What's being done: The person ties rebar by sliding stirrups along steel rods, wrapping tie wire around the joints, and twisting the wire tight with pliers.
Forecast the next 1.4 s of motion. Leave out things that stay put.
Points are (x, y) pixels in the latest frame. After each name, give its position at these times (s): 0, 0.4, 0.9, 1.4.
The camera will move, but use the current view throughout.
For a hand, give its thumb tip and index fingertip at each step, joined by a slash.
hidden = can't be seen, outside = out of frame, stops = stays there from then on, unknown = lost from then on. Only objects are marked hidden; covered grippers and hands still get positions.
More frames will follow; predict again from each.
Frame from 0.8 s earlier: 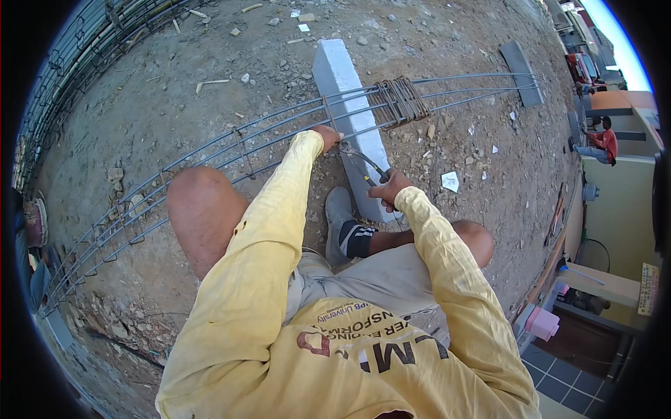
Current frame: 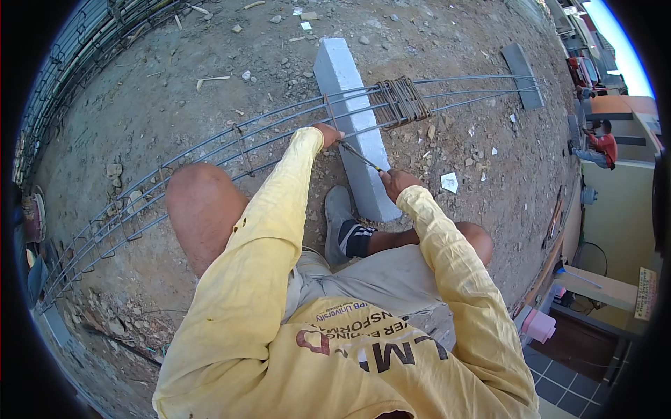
right hand: (383, 174)/(391, 179) (372, 186)/(391, 181) (375, 187)/(390, 171) (378, 172)/(380, 182)

